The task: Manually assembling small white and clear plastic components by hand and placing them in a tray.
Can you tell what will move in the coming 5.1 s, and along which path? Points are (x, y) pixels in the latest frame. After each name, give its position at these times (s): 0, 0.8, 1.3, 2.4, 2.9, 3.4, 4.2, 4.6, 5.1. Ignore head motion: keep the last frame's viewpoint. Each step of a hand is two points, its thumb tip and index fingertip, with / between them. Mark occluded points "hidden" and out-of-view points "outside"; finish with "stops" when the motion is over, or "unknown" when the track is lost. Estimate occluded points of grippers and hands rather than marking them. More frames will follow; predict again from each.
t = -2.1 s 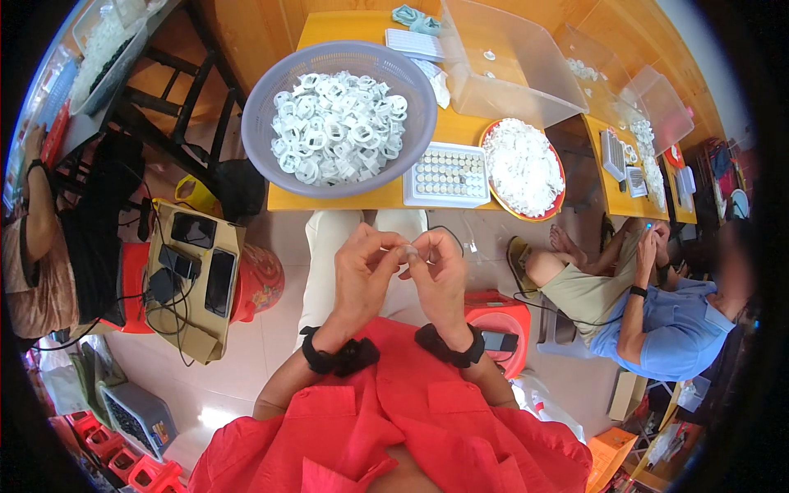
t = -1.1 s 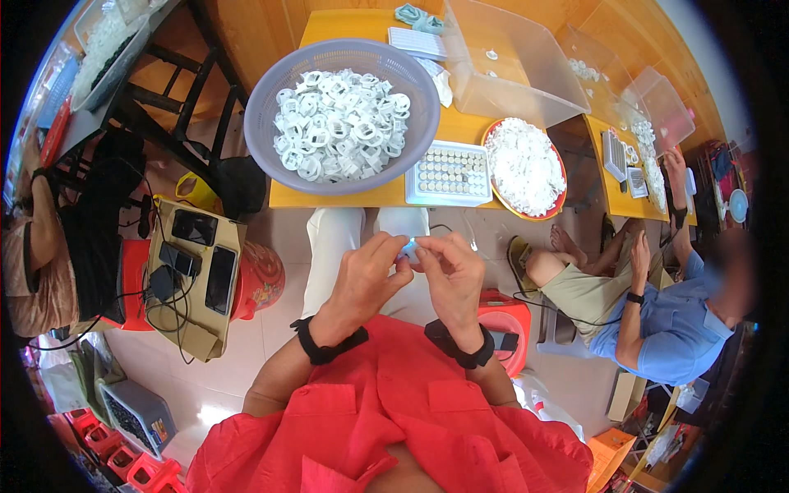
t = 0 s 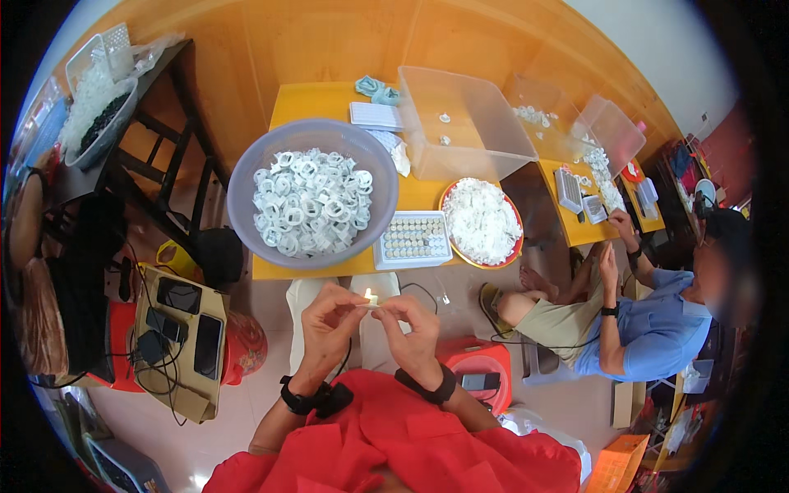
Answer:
round white plastic LED housing: (371, 299) (356, 298) (461, 132) (473, 132) stops
round white plastic LED housing: hidden hidden hidden (339, 206) (337, 273) (345, 293) (366, 296) stops
small silver button battery: hidden hidden hidden hidden hidden hidden hidden (430, 248) (384, 296)
left hand: (363, 310)/(365, 301) (344, 305)/(344, 292) (337, 305)/(344, 293) (324, 309)/(332, 301) (312, 284)/(322, 262) (325, 295)/(343, 274) (347, 292)/(368, 281) (345, 294)/(366, 283) (354, 297)/(372, 286)
right hand: (381, 311)/(383, 306) (362, 304)/(366, 302) (464, 141)/(463, 138) (347, 216)/(338, 196) (346, 288)/(328, 254) (341, 308)/(348, 284) (434, 249)/(436, 244) (433, 249)/(434, 245) (393, 297)/(396, 293)

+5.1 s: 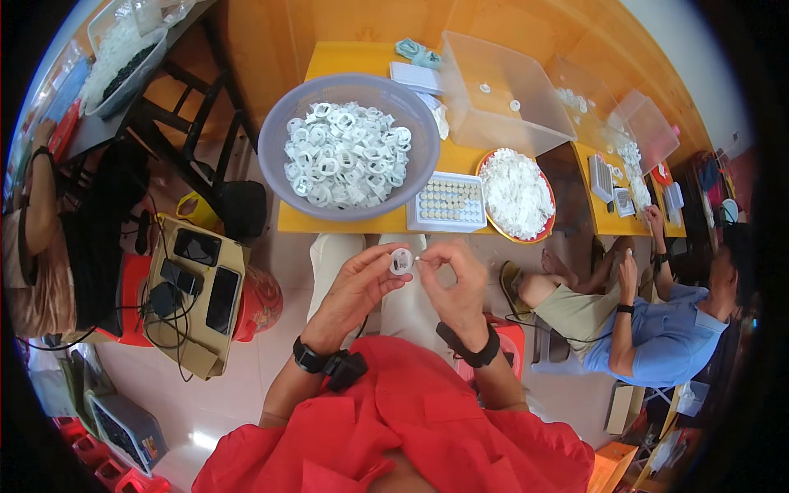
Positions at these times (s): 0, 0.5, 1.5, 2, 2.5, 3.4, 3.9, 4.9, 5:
small silver button battery: (417, 258) (401, 265) (397, 271) hidden hidden hidden hidden hidden hidden
small silver button battery: hidden hidden hidden hidden (457, 215) (415, 263) (404, 270) hidden hidden
left hand: (385, 256)/(403, 247) (388, 262)/(404, 253) (384, 262)/(405, 259) (383, 257)/(401, 255) (393, 269)/(403, 254) (388, 264)/(404, 256) (392, 267)/(406, 257) stops
right hand: (425, 261)/(430, 256) (410, 276)/(407, 273) (442, 264)/(441, 254) (475, 221)/(476, 215) (462, 217)/(463, 213) (424, 268)/(425, 259) (415, 274)/(414, 268) stops

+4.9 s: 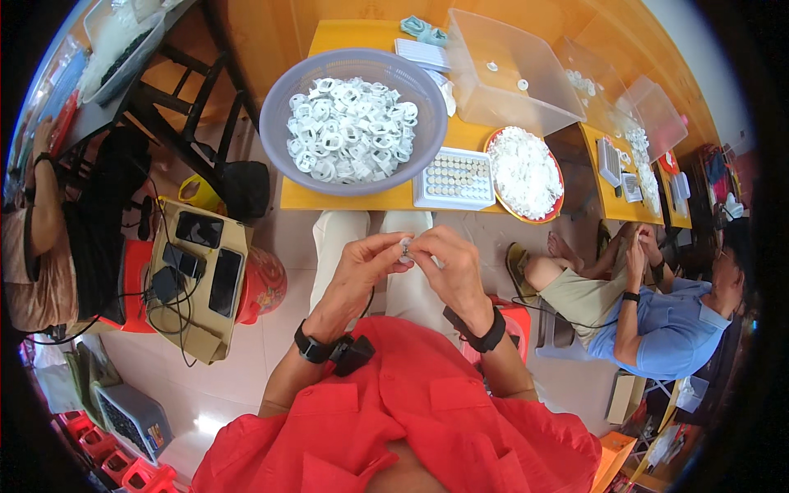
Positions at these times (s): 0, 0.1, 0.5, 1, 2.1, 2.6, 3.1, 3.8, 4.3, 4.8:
left hand: (399, 248)/(411, 237) (399, 248)/(411, 237) (399, 248)/(410, 236) (402, 251)/(413, 238) (400, 253)/(412, 243) (397, 251)/(409, 239) (397, 248)/(409, 237) (402, 252)/(412, 239) (405, 263)/(414, 249) (400, 251)/(410, 243)

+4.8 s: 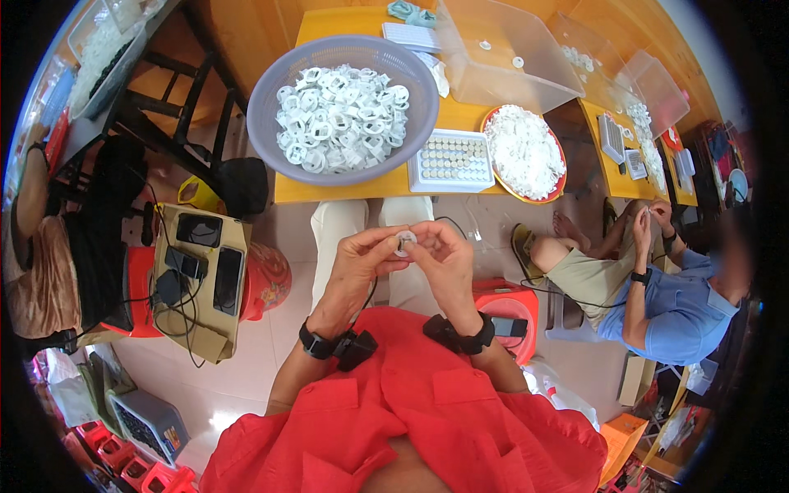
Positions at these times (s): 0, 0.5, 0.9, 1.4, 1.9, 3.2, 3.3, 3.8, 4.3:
round white plastic LED housing: (406, 243) (402, 237) (397, 244) (392, 232) (400, 239) stops
small white plastic cover: hidden hidden hidden hidden (524, 192) (455, 201) (451, 205) (443, 217) (438, 222)
left hand: (396, 239)/(407, 230) (390, 233)/(401, 224) (389, 240)/(398, 233) (379, 229)/(388, 220) (388, 233)/(397, 224) (385, 237)/(397, 229) (382, 238)/(394, 229) unknown
right hand: (408, 245)/(410, 230) (410, 234)/(410, 225) (399, 241)/(406, 229) (517, 197)/(517, 195) (526, 194)/(530, 187) (462, 200)/(457, 197) (461, 200)/(455, 198) (451, 214)/(442, 205) (443, 228)/(436, 223)

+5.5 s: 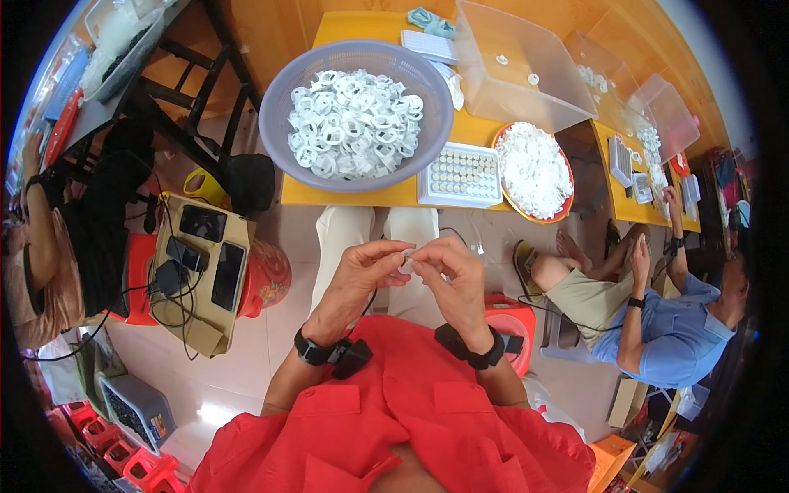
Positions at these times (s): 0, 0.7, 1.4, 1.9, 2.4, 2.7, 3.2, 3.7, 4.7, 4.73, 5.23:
right hand: (418, 265)/(415, 255) (419, 264)/(416, 257) (422, 260)/(426, 247) (418, 255)/(423, 250) (413, 253)/(418, 248) (422, 250)/(421, 244) (421, 255)/(422, 249) (422, 254)/(423, 249) (422, 247)/(422, 242) (425, 245)/(424, 241) (431, 248)/(429, 241)

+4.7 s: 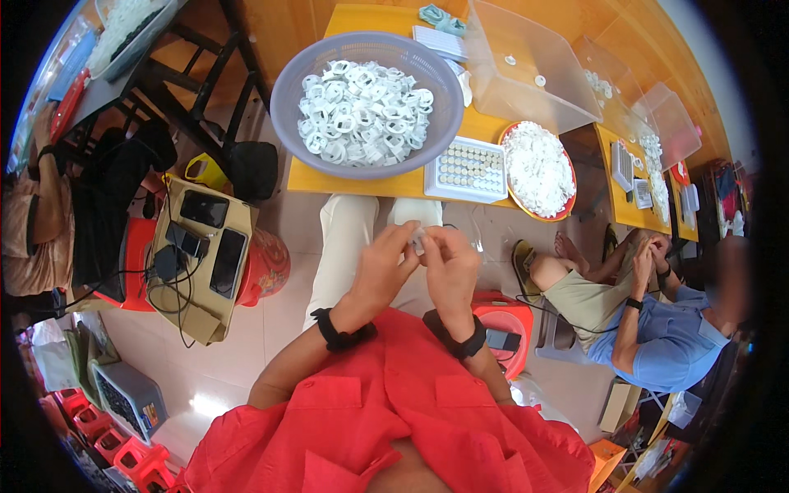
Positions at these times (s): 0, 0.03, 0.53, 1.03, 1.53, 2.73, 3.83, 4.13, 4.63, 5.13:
round white plastic LED housing: (418, 240) (418, 237) (423, 236) (415, 240) (419, 244) (399, 232) (506, 69) stops
round white plastic LED housing: hidden hidden hidden hidden hidden hidden hidden hidden (406, 130) (406, 200)
left hand: (413, 251)/(413, 221) (414, 249)/(414, 220) (414, 249)/(420, 219) (409, 251)/(415, 226) (409, 250)/(416, 230) (391, 240)/(394, 224) (360, 208)/(368, 198) (357, 211)/(366, 204) (356, 211)/(368, 203) (393, 203)/(410, 187)
right hand: (427, 237)/(428, 232) (430, 235)/(430, 231) (438, 237)/(435, 230) (426, 247)/(426, 234) (428, 245)/(427, 232) (411, 244)/(417, 241) (443, 118)/(444, 108) (408, 135)/(407, 132) (419, 139)/(418, 134) (430, 228)/(422, 206)

